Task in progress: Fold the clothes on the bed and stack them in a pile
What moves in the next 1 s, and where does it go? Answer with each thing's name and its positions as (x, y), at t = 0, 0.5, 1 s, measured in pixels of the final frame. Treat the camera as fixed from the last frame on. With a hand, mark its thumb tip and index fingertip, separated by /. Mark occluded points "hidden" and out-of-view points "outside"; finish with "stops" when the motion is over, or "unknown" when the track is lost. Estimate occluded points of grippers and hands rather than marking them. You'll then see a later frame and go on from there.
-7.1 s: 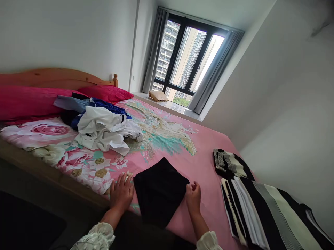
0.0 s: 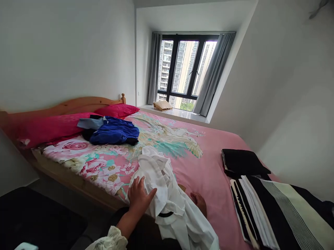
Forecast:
white shirt with black trim: (170, 198) (160, 200) (149, 206)
left hand: (152, 188)/(143, 177) (149, 196)/(149, 192) (109, 232)/(114, 223)
right hand: (189, 197)/(190, 195) outside outside

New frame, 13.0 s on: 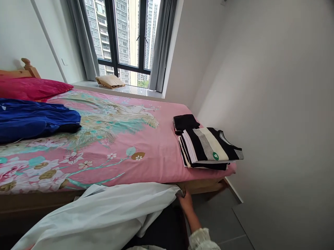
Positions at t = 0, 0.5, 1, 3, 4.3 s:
white shirt with black trim: (102, 217) (106, 218) (133, 215) (130, 213) (171, 172)
right hand: (180, 194)/(182, 189) (195, 180)/(195, 183) (164, 180)/(164, 192) (230, 201)/(237, 194) (234, 111)/(230, 106)

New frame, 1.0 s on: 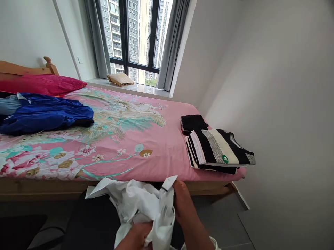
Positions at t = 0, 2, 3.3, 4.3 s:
white shirt with black trim: (144, 207) (140, 205) (184, 170) (188, 172)
left hand: (152, 240)/(156, 236) (106, 210)/(120, 210) (127, 100)/(120, 107) (147, 185)/(153, 165)
right hand: (174, 177)/(174, 189) (239, 204)/(247, 198) (255, 112)/(249, 107) (211, 108)/(207, 105)

